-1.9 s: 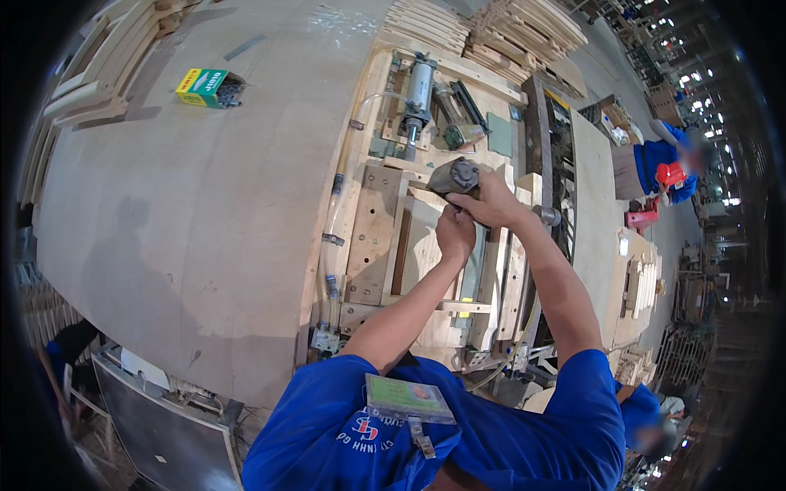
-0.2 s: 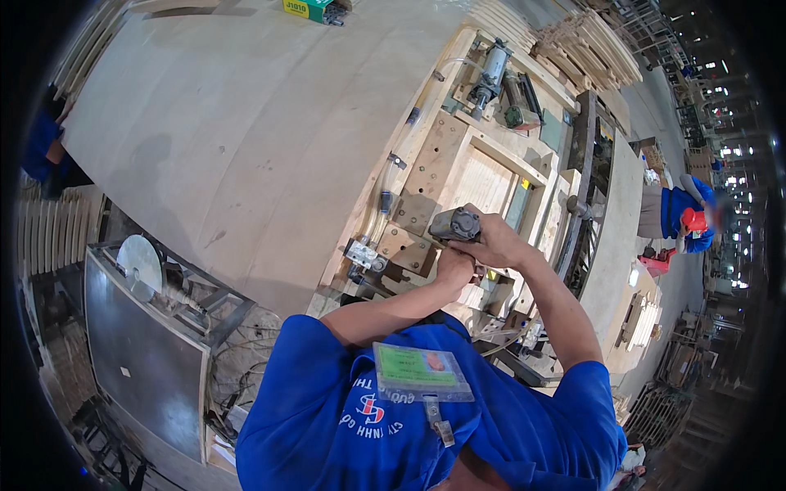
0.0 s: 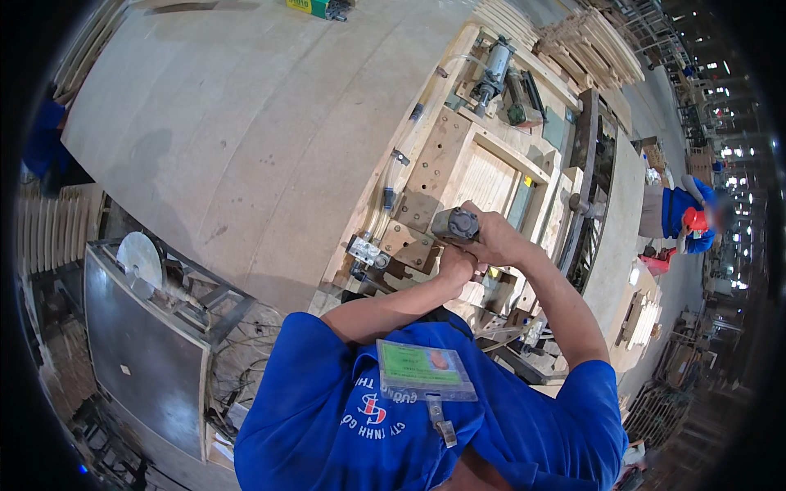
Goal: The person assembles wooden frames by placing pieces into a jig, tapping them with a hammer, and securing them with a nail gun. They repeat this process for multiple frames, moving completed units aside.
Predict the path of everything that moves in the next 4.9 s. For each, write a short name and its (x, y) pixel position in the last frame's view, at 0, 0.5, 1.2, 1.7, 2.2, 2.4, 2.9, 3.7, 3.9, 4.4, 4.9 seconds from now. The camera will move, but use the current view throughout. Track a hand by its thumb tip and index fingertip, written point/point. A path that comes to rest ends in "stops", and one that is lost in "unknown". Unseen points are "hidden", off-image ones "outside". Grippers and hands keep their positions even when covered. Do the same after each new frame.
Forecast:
grey and yellow pneumatic nail gun: (456, 226) (543, 253) (593, 327) stops
light wooden frame: (484, 204) (484, 204) (497, 213) (493, 214) (493, 205) (511, 207) (490, 180) (103, 92) stops
left hand: (480, 253)/(484, 247) (456, 258)/(456, 247) (460, 254)/(468, 233) (458, 253)/(463, 226) (465, 254)/(465, 236) (487, 260)/(493, 239) (464, 257)/(450, 233) (193, 115)/(183, 106) (285, 206)/(280, 202) (320, 379)/(320, 372) (325, 381)/(329, 373)
right hand: (457, 246)/(460, 221) (534, 267)/(544, 242) (567, 304)/(577, 296) (534, 340)/(534, 331) (533, 328)/(532, 323) (543, 330)/(538, 328) (541, 308)/(539, 306) (481, 336)/(485, 329) (465, 357)/(464, 357) (443, 342)/(444, 338) (436, 337)/(437, 327)

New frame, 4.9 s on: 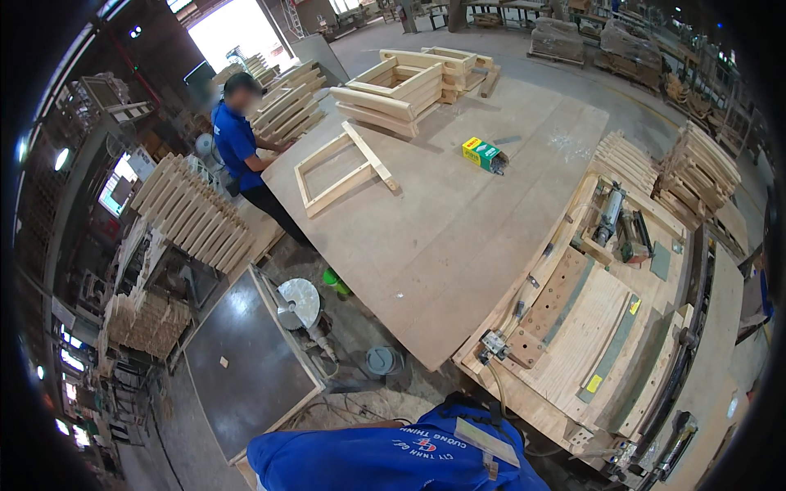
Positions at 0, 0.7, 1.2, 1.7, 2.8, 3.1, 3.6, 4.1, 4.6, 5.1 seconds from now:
left hand: (412, 446)/(418, 444) (434, 410)/(441, 408) (491, 440)/(493, 436) (496, 450)/(497, 445) (503, 461)/(501, 459) (503, 480)/(499, 482) (512, 469)/(511, 467) (500, 455)/(503, 447) (496, 458)/(497, 448) outside
right hand: (525, 439)/(528, 433) outside outside outside outside outside outside outside outside outside

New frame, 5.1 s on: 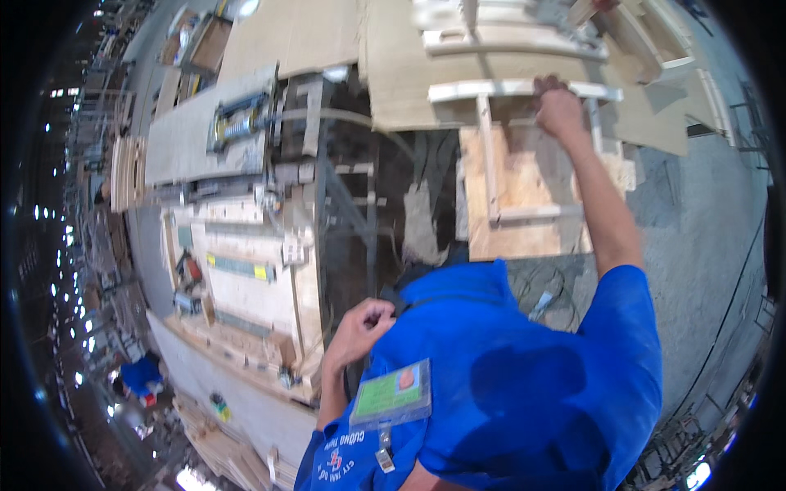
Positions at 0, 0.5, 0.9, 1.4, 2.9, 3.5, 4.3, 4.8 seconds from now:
light wooden frame: (536, 147) (539, 162) (536, 201) (468, 192) (219, 300) (202, 317) (210, 308) (215, 307)
left hand: (393, 320)/(390, 314) (388, 312)/(386, 310) (399, 296)/(397, 284) (351, 293)/(350, 273) (270, 290)/(265, 293) (272, 319)/(263, 318) (248, 284)/(255, 284) (250, 283)/(257, 284)
right hand: (538, 102)/(535, 81) (546, 103)/(543, 94) (555, 159)/(557, 143) (543, 161)/(562, 147) (236, 248)/(229, 227) (277, 291)/(261, 286) (238, 188)/(229, 175) (226, 188)/(217, 177)

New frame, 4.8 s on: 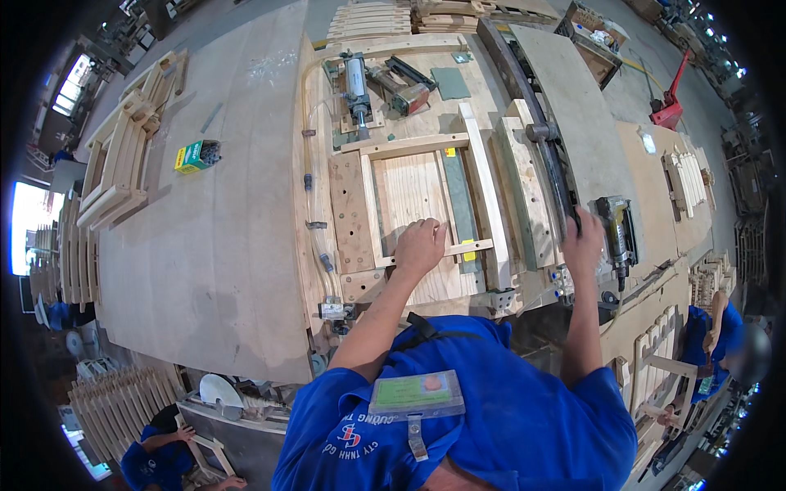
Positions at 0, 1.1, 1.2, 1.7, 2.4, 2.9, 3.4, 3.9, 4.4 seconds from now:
dark metal hammer: (553, 164) (499, 118) (460, 102) (414, 98) (405, 113) (400, 131) (536, 176) (592, 255) (600, 265)
left hand: (445, 225)/(437, 227) (447, 235)/(440, 235) (446, 236)/(439, 235) (449, 236)/(441, 237) (446, 240)/(440, 241) (444, 244)/(438, 245) (447, 233)/(439, 233) (443, 228)/(434, 232) (445, 227)/(435, 231)
right hand: (572, 221)/(581, 207) (514, 138)/(512, 124) (481, 113)/(473, 99) (431, 102)/(420, 94) (427, 118)/(417, 112) (432, 133)/(419, 127) (535, 200)/(545, 201) (583, 270)/(595, 266) (590, 270)/(600, 268)

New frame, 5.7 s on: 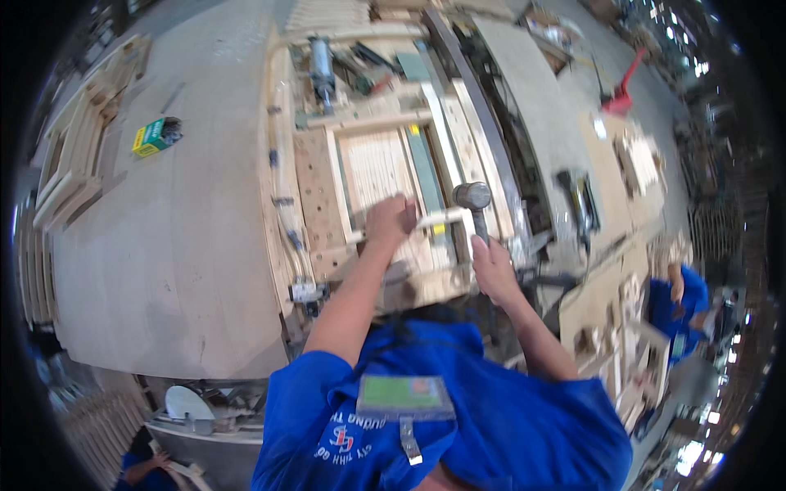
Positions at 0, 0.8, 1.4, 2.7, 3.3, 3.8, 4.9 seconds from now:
grey and yellow pneumatic nail gun: (580, 206) (580, 206) (580, 206) (500, 225) (485, 226) (471, 132) (378, 115)
dark metal hammer: (478, 218) (455, 87) (475, 133) stops
left hand: (415, 194)/(405, 201) (412, 208)/(403, 215) (413, 206)/(403, 213) (492, 253)/(478, 267) (479, 256)/(471, 269) (465, 171)/(461, 180) (403, 143)/(406, 147)
right hand: (478, 238)/(477, 255) (451, 109)/(448, 129) (487, 156)/(494, 148) (494, 238)/(500, 233) (480, 238)/(488, 227) (465, 144)/(471, 145) (387, 131)/(391, 119)

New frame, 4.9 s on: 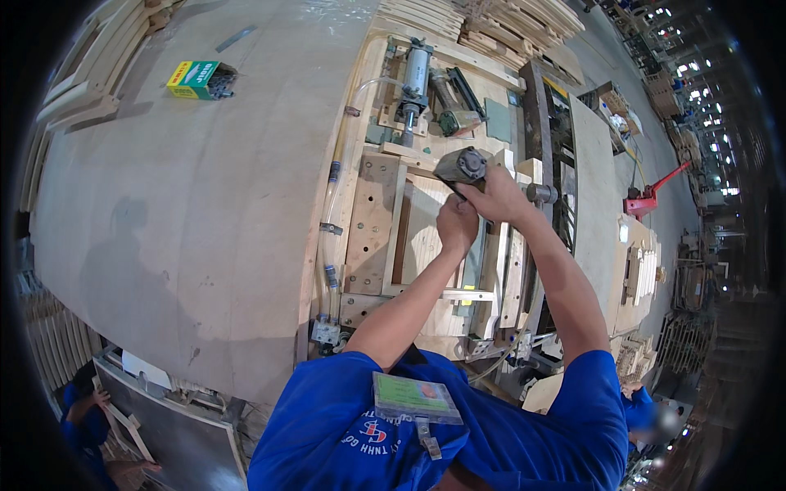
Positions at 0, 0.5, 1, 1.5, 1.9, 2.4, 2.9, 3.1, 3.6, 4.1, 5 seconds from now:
grey and yellow pneumatic nail gun: (464, 171) (428, 160) (441, 183) (420, 280) (412, 279) (418, 284) (606, 291) (599, 287) (593, 306) stops
light wooden frame: (442, 236) (442, 236) (442, 236) (442, 236) (442, 236) (442, 236) (442, 236) (442, 236) (442, 231) (440, 226) (499, 178)
left hand: (468, 199)/(466, 201) (449, 180)/(447, 178) (453, 198)/(453, 201) (450, 292)/(460, 292) (456, 287)/(459, 291) (458, 301)/(459, 303) (387, 321)/(384, 315) (413, 323)/(407, 311) (440, 296)/(438, 279) (440, 290)/(438, 273) (537, 218)/(511, 177)
right hand: (463, 188)/(469, 173) (434, 178)/(432, 152) (441, 202)/(440, 171) (430, 298)/(424, 273) (421, 295)/(415, 274) (428, 300)/(429, 271) (595, 300)/(605, 284) (595, 293)/(611, 274) (532, 357)/(531, 343) (528, 362)/(527, 353) (581, 340)/(573, 339)

